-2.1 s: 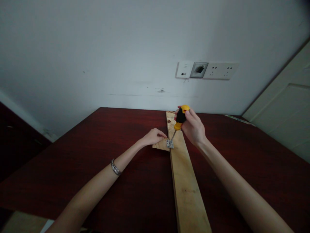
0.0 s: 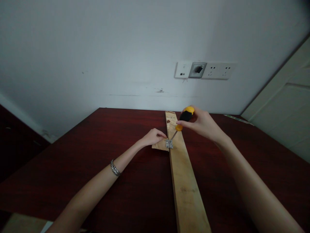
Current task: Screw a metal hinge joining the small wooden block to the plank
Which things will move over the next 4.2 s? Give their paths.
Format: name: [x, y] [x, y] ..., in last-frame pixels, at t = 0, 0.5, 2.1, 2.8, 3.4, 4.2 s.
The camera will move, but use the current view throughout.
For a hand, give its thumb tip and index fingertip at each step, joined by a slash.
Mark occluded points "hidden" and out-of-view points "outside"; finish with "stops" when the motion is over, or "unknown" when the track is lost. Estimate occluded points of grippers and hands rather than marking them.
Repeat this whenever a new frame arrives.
right hand: [178, 124]/[182, 116] [184, 118]/[190, 112] [183, 125]/[186, 115] unknown

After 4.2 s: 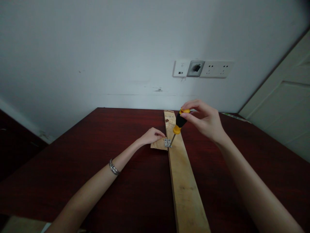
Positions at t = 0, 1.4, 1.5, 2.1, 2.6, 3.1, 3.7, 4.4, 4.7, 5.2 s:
right hand: [184, 115]/[183, 111] [182, 116]/[176, 109] [179, 118]/[176, 111] [182, 115]/[176, 107] [177, 117]/[177, 112] [180, 116]/[176, 109] [186, 114]/[175, 108] [184, 115]/[178, 109] [184, 116]/[179, 108] [183, 116]/[176, 111]

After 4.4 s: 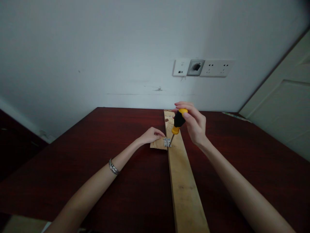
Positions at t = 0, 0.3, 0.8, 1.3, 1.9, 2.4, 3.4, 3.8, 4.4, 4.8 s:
right hand: [183, 115]/[177, 109] [183, 116]/[178, 107] [182, 116]/[175, 111] [186, 113]/[177, 107] [182, 114]/[177, 111] [181, 115]/[178, 110] [184, 113]/[177, 105] [176, 117]/[176, 110] [179, 115]/[175, 109] [183, 114]/[177, 105]

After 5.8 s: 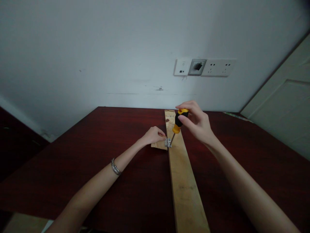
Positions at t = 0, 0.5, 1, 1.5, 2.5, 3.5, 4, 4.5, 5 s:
right hand: [180, 117]/[176, 110] [177, 122]/[174, 105] [174, 127]/[176, 115] [182, 121]/[175, 105] [183, 117]/[175, 107] [180, 117]/[173, 108] [176, 121]/[173, 110] [178, 121]/[176, 106] [182, 117]/[175, 106]

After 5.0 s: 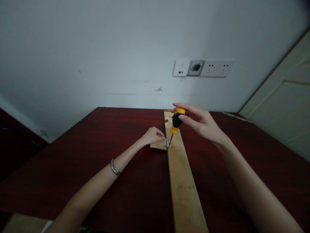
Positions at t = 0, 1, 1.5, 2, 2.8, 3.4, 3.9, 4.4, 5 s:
right hand: [181, 117]/[173, 106] [177, 122]/[172, 106] [171, 121]/[170, 109] [174, 119]/[173, 111] [177, 117]/[177, 112] [175, 118]/[175, 112] [174, 118]/[173, 109] [180, 123]/[174, 105] [178, 122]/[181, 108]

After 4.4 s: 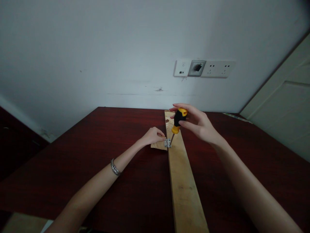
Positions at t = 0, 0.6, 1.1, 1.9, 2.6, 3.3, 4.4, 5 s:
yellow and black screwdriver: [177, 127] [178, 126] [180, 120] [177, 122] stops
right hand: [181, 123]/[175, 106] [179, 122]/[182, 108] [183, 116]/[184, 100] [179, 118]/[180, 101] [178, 119]/[180, 102] [180, 114]/[177, 107] [180, 115]/[180, 104] [175, 123]/[176, 110]

